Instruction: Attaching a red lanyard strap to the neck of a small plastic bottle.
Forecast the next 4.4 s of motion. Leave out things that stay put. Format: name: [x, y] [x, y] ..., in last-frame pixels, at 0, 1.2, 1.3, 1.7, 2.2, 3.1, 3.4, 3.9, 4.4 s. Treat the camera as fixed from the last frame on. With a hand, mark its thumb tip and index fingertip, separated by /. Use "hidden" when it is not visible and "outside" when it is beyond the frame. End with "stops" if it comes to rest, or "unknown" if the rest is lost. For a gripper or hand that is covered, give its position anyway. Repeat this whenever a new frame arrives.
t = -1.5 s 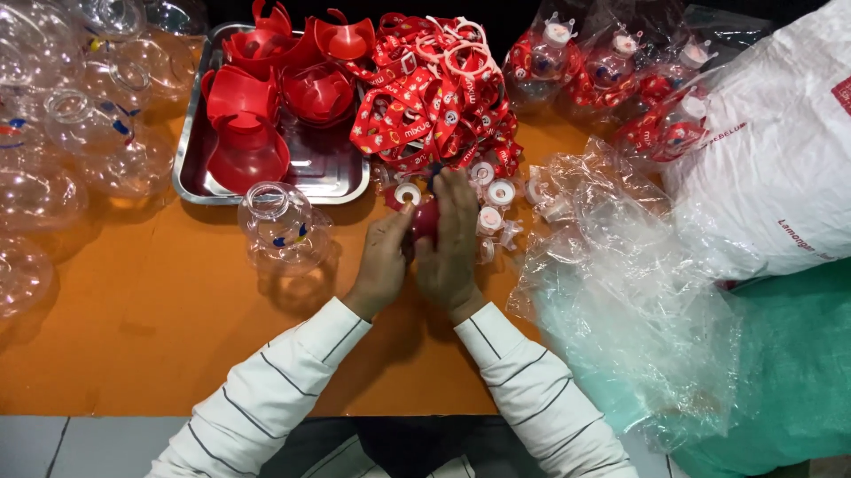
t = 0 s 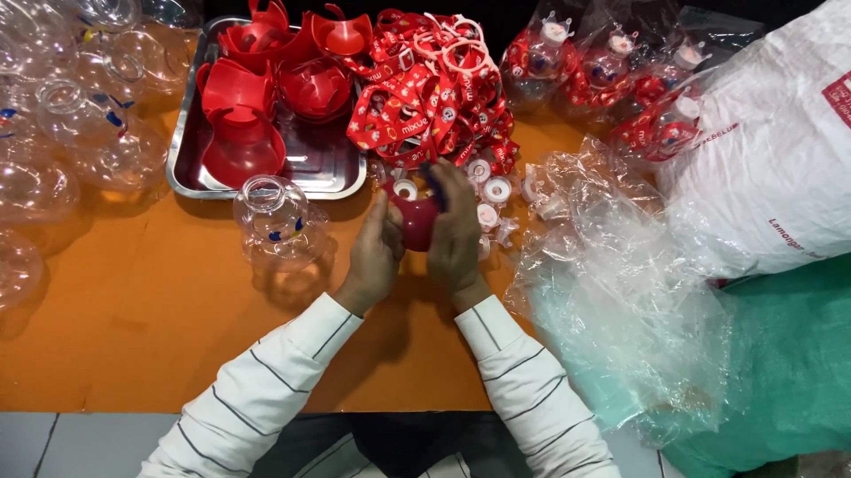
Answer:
clear snowman-shaped plastic bottle: [279, 226] [279, 226] [279, 226] [279, 226] [279, 226] [279, 226] [306, 234] [335, 257] [348, 281]
red plastic cape piece: [415, 219] [382, 215] [388, 216] [361, 199] [387, 215] [415, 261] [405, 267] [397, 269] [401, 287]
dark blue cloth: [432, 183] [390, 198] [396, 199] [404, 220] [415, 252] stops
left hand: [377, 201]/[408, 229] [405, 215]/[422, 251] [409, 220]/[426, 253] [369, 203]/[387, 241] [381, 209]/[408, 237] [335, 226]/[215, 217] [348, 244]/[275, 209] [378, 274]/[338, 227] [377, 297]/[367, 243]
right hand: [448, 222]/[433, 170] [412, 251]/[406, 218] [416, 246]/[405, 216] [393, 234]/[386, 245] [442, 235]/[424, 184] [432, 227]/[424, 234] [420, 236]/[413, 247] [401, 237]/[401, 254] [389, 246]/[400, 266]

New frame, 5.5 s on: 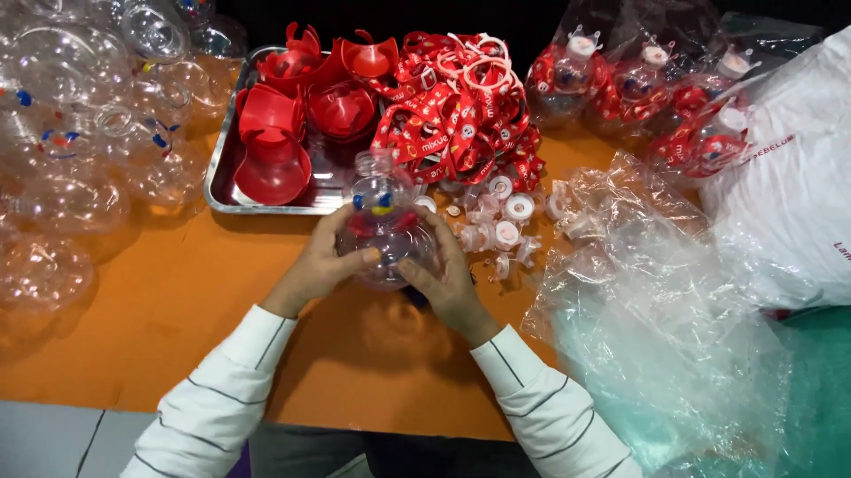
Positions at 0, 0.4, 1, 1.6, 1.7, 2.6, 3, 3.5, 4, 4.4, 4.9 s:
clear snowman-shaped plastic bottle: [386, 226] [373, 221] [365, 229] [349, 242] [351, 244] [373, 254] [378, 259] [384, 262] stops
red plastic cape piece: [386, 226] [367, 234] [366, 236] [345, 252] [348, 254] [359, 272] [366, 277] [375, 280] [378, 285] stops
translucent white crown cap: hidden hidden hidden hidden [544, 208] [528, 232] [469, 199] [368, 241] [358, 246] [344, 248] [380, 247]
left hand: [382, 255]/[382, 205] [384, 244]/[372, 221] [348, 238]/[361, 217] [372, 255]/[349, 206] [375, 259]/[351, 207] [386, 279]/[364, 216] [385, 288]/[365, 223] [384, 297]/[367, 228] stops
right hand: [396, 266]/[412, 207] [364, 282]/[417, 204] [366, 282]/[402, 210] [484, 205]/[494, 192] [524, 195]/[534, 197] [509, 233]/[525, 246] [475, 206]/[486, 210] [373, 260]/[383, 257] [363, 261]/[371, 235] [347, 267]/[343, 201] [341, 283]/[353, 194]

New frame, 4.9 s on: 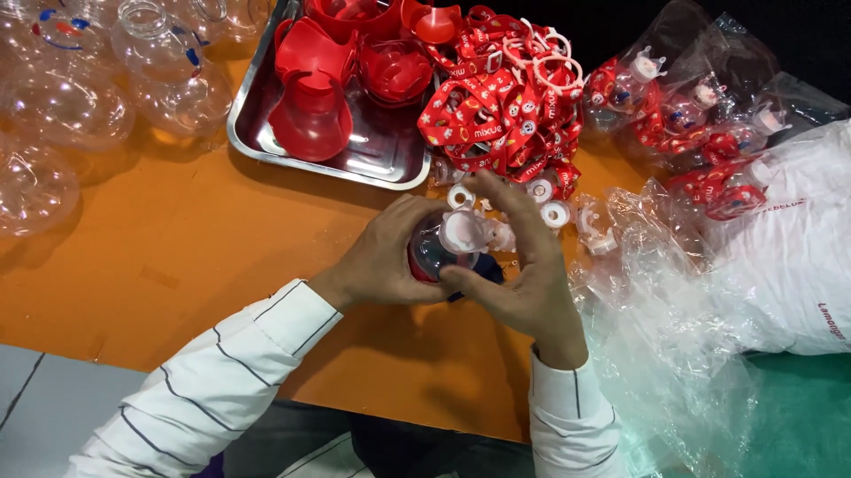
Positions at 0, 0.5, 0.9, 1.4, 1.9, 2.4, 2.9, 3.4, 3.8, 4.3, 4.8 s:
clear snowman-shaped plastic bottle: [440, 247] [439, 248] [432, 241] [420, 232] [406, 240] stops
red plastic cape piece: [420, 267] [420, 265] [416, 256] [403, 249] [410, 236] stops
translucent white crown cap: [463, 232] [475, 231] [589, 220] hidden hidden hidden hidden hidden hidden hidden hidden
red lanyard with pink ring: hidden hidden hidden hidden [567, 58] outside outside outside outside [563, 361] [526, 353]
tangled bunch of red lanyards: [503, 100] [503, 100] [503, 100] [503, 100] [503, 100] [503, 100] [503, 100] [503, 100] [497, 110] [484, 113] [505, 122]
left hand: [455, 289]/[453, 211] [459, 289]/[457, 215] [439, 281]/[453, 195] [436, 283]/[452, 184] [394, 236]/[417, 146] [388, 209]/[406, 153] [342, 179]/[354, 151] [518, 243]/[518, 201] [504, 198]/[515, 172] [471, 182]/[480, 183] outside/[580, 6]
right hand: [444, 268]/[482, 175] [452, 241]/[488, 188] [568, 221]/[595, 203] [547, 219]/[564, 210] [584, 57]/[601, 74] outside outside outside outside [607, 318]/[594, 319] [564, 324]/[556, 316]

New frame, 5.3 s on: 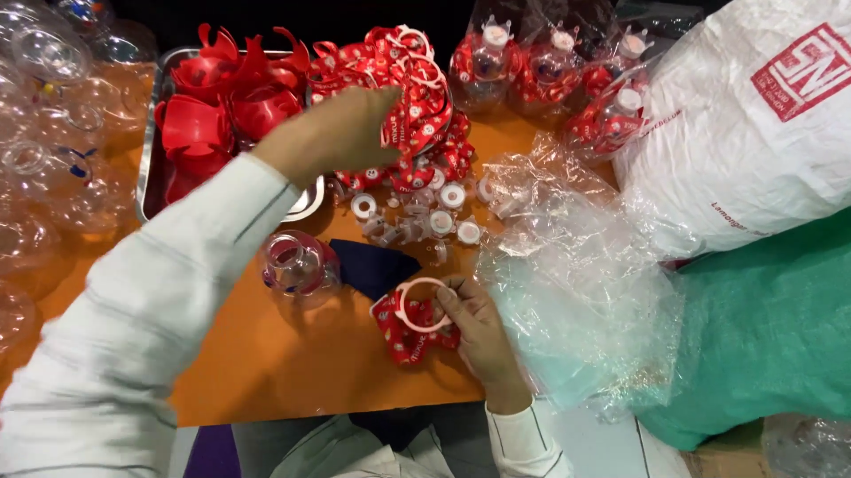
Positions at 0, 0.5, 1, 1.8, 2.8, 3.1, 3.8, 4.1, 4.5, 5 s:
red lanyard with pink ring: [416, 321] [403, 307] [353, 319] [358, 329] [326, 320] [318, 319] [319, 318] [322, 322] [296, 360] [297, 351]
left hand: [391, 163]/[402, 88] [372, 287]/[379, 298] [293, 278]/[326, 281] [314, 317]/[328, 267] [98, 334]/[145, 261] [97, 352]/[126, 296] [203, 364]/[216, 346] [200, 361]/[206, 334] [303, 362]/[304, 336] [269, 323]/[280, 336]
right hand: [441, 293]/[433, 288] [432, 257]/[412, 271] [426, 293]/[423, 297] [376, 356]/[381, 277] [516, 236]/[518, 283] [489, 239]/[473, 269] [418, 246]/[403, 284] [401, 255]/[373, 286] [301, 324]/[292, 349] [316, 318]/[308, 321]

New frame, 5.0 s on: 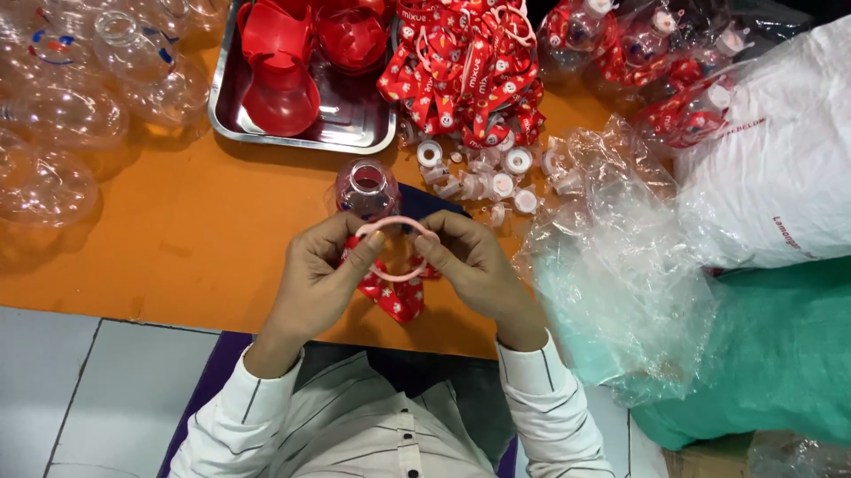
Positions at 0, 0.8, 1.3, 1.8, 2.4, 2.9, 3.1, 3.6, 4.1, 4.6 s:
clear snowman-shaped plastic bottle: [366, 194] [366, 194] [366, 194] [366, 194] [366, 194] [366, 194] [366, 194] [387, 223] [402, 214] [394, 208]
red plastic cape piece: [366, 189] [366, 189] [366, 189] [366, 189] [366, 189] [366, 189] [366, 189] [387, 211] [395, 200] [390, 198]
red lanyard with pink ring: [394, 268] [372, 252] [371, 248] [380, 256] [386, 263] [383, 263] [384, 266] [385, 275] [393, 273] [401, 271]
left hand: [376, 235]/[381, 251] [351, 185]/[350, 199] [354, 178]/[350, 186] [356, 188]/[351, 202] [353, 187]/[350, 207] [347, 192]/[343, 208] [347, 194]/[342, 211] [352, 207]/[342, 217] [361, 194]/[361, 189] [390, 255]/[380, 185]
right hand: [417, 241]/[404, 244] [389, 204]/[395, 214] [394, 188]/[397, 197] [404, 177]/[408, 196] [414, 184]/[417, 208] [415, 190]/[414, 213] [416, 196]/[415, 220] [423, 210]/[420, 227] [438, 197]/[426, 220] [419, 255]/[435, 247]

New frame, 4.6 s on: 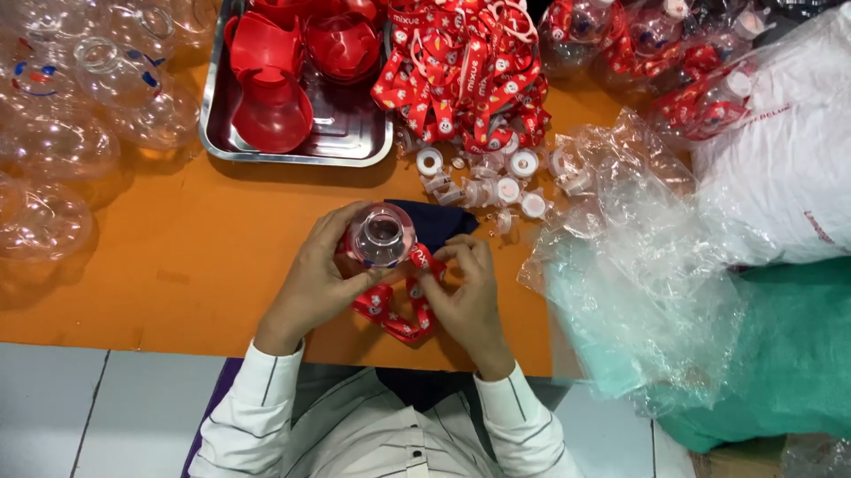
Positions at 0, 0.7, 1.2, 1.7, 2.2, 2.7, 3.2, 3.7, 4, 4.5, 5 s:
clear snowman-shaped plastic bottle: [380, 239] [375, 241] [373, 245] [375, 242] [377, 242] [378, 241] [376, 242] [373, 237] [372, 238] [353, 235] [352, 235]
red plastic cape piece: [376, 227] [371, 232] [371, 231] [375, 228] [378, 230] [378, 229] [376, 229] [373, 227] [372, 226] [353, 224] [351, 223]
red lanyard with pink ring: [399, 292] [425, 275] [410, 279] [398, 273] [384, 277] [389, 283] [391, 287] [382, 286] [379, 286] [383, 272] [384, 263]
left hand: [386, 278]/[372, 204] [379, 279]/[369, 203] [306, 279]/[318, 255] [305, 261]/[303, 236] [334, 261]/[329, 233] [347, 239]/[352, 253] [348, 243]/[352, 259] [352, 266]/[340, 219] [350, 256]/[345, 230] [294, 260]/[307, 229] [298, 286]/[293, 233]
right hand: [418, 272]/[435, 263] [472, 230]/[466, 242] [481, 249]/[487, 266] [503, 249]/[503, 261] [410, 288]/[433, 231] [367, 290]/[387, 210] [363, 286]/[392, 215] [399, 259]/[408, 222] [401, 249]/[400, 227] [465, 259]/[460, 220] [487, 251]/[488, 221]

